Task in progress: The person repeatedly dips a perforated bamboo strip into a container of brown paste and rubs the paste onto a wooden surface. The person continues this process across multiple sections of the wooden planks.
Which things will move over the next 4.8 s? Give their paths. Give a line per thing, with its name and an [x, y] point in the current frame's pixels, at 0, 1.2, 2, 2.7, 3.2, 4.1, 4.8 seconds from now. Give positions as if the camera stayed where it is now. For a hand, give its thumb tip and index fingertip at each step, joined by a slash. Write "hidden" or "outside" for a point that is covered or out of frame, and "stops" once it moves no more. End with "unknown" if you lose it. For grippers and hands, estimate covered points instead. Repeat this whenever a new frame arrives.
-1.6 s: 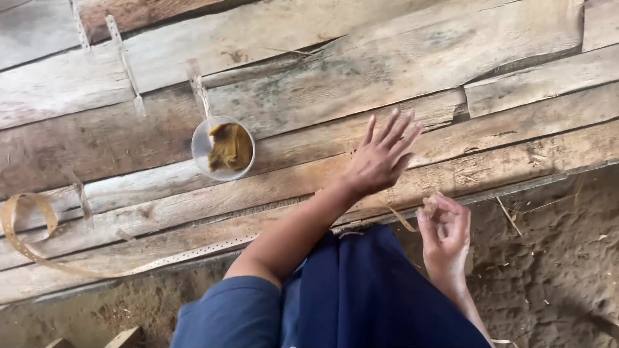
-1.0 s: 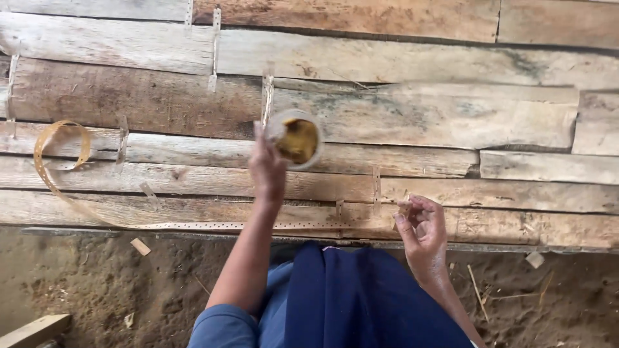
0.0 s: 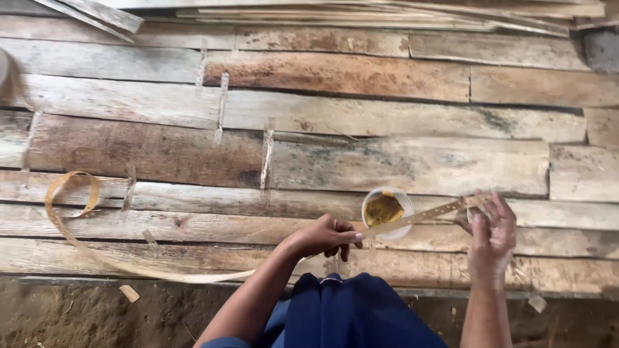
long perforated tan strip: [208, 278] [223, 251] [263, 245] [365, 261] [357, 255] [351, 246] [345, 249]
left hand: [363, 237]/[357, 251] [369, 215]/[370, 227] [434, 247]/[442, 243] [455, 215]/[466, 202] [471, 188]/[486, 193] [478, 187]/[474, 185] [473, 187]/[467, 185]
right hand: [479, 217]/[495, 193] [368, 232]/[372, 205] [462, 211]/[415, 188] [601, 223]/[596, 206] [514, 217]/[511, 197] [487, 236]/[484, 244] [487, 255]/[485, 263]

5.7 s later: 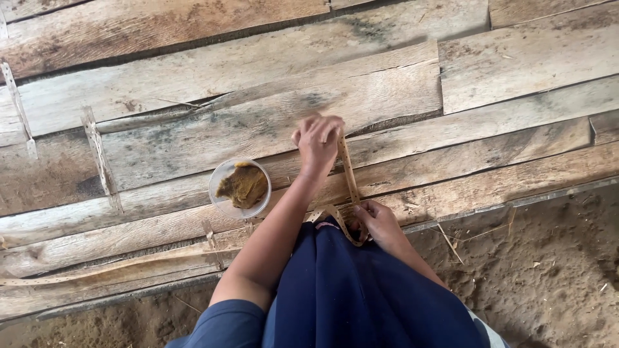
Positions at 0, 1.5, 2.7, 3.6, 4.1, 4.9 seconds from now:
long perforated tan strip: [189, 253] [181, 254] [190, 244] [188, 243] [199, 230] [198, 249]
left hand: [337, 128]/[341, 125] [359, 178]/[349, 134] [352, 180]/[339, 126] [352, 183]/[337, 126] [349, 184]/[339, 122] [380, 210]/[380, 204]
right hand: [355, 207]/[354, 214] [351, 209]/[352, 220] [346, 147]/[372, 117] [350, 166]/[370, 127] [348, 195]/[369, 155] [375, 211]/[376, 201]

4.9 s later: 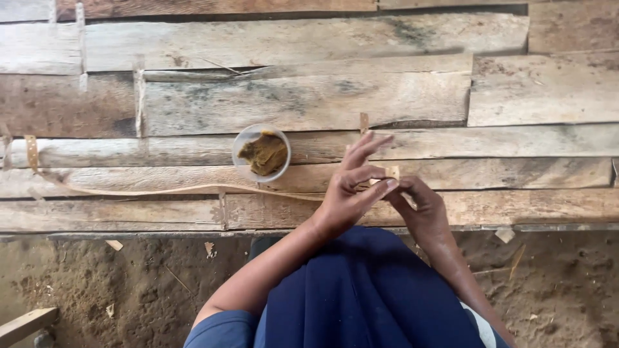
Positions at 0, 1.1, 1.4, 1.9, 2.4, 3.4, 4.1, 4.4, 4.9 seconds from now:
long perforated tan strip: [218, 189] [151, 197] [151, 197] [140, 194] [88, 162] [315, 51] [306, 46] [304, 43] [303, 39]
left hand: [395, 182]/[396, 177] [228, 142]/[228, 139] [187, 118]/[187, 118] [83, 48]/[66, 38] outside outside outside outside outside
right hand: [387, 194]/[390, 185] [245, 182]/[242, 148] [248, 171]/[248, 148] [231, 177]/[247, 140] [152, 41]/[127, 13] outside outside outside outside

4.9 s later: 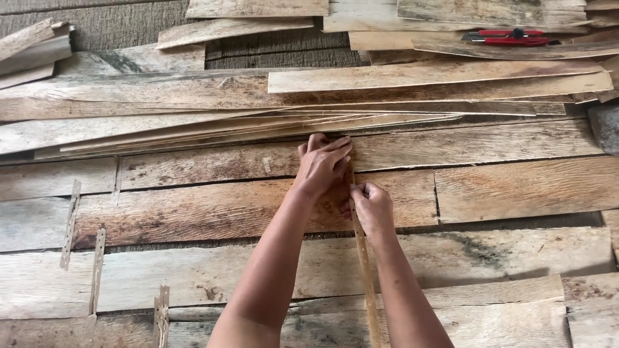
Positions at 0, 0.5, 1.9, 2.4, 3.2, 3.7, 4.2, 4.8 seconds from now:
long perforated tan strip: [365, 263] [368, 267] [373, 278] [370, 283] [371, 284] [379, 334] outside outside
left hand: [344, 157]/[351, 146] [346, 161]/[350, 147] [353, 189]/[350, 149] [349, 185]/[343, 140] [357, 195]/[345, 135] [420, 244]/[400, 170] [441, 342]/[421, 315] outside
right hand: [353, 186]/[348, 196] [352, 192]/[348, 201] [378, 176]/[381, 177] [345, 146]/[390, 141] [351, 178]/[382, 157] [442, 219]/[427, 210] outside outside

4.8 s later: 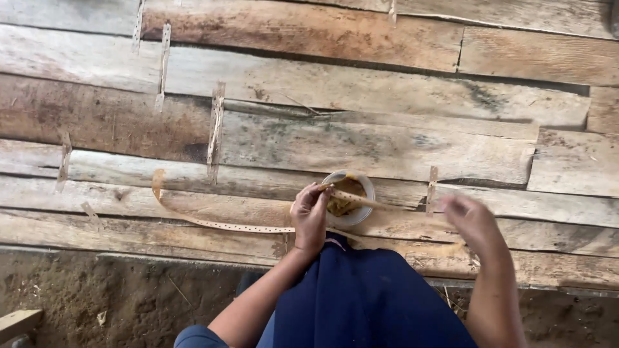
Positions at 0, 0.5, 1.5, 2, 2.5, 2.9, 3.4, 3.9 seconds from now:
long perforated tan strip: [280, 230] [347, 238] [401, 262] outside [481, 114] [463, 114] [456, 117] [457, 115]
left hand: [327, 191]/[325, 189] [311, 189]/[310, 184] [485, 146]/[496, 83] outside [508, 7]/[507, 3] [471, 10]/[468, 8] [465, 19]/[463, 10] [464, 20]/[473, 5]
right hand: [441, 204]/[440, 202] [429, 194]/[432, 182] [415, 204]/[430, 179] outside [492, 72]/[487, 79] [467, 76]/[468, 82] [458, 79]/[460, 82] [463, 75]/[461, 82]

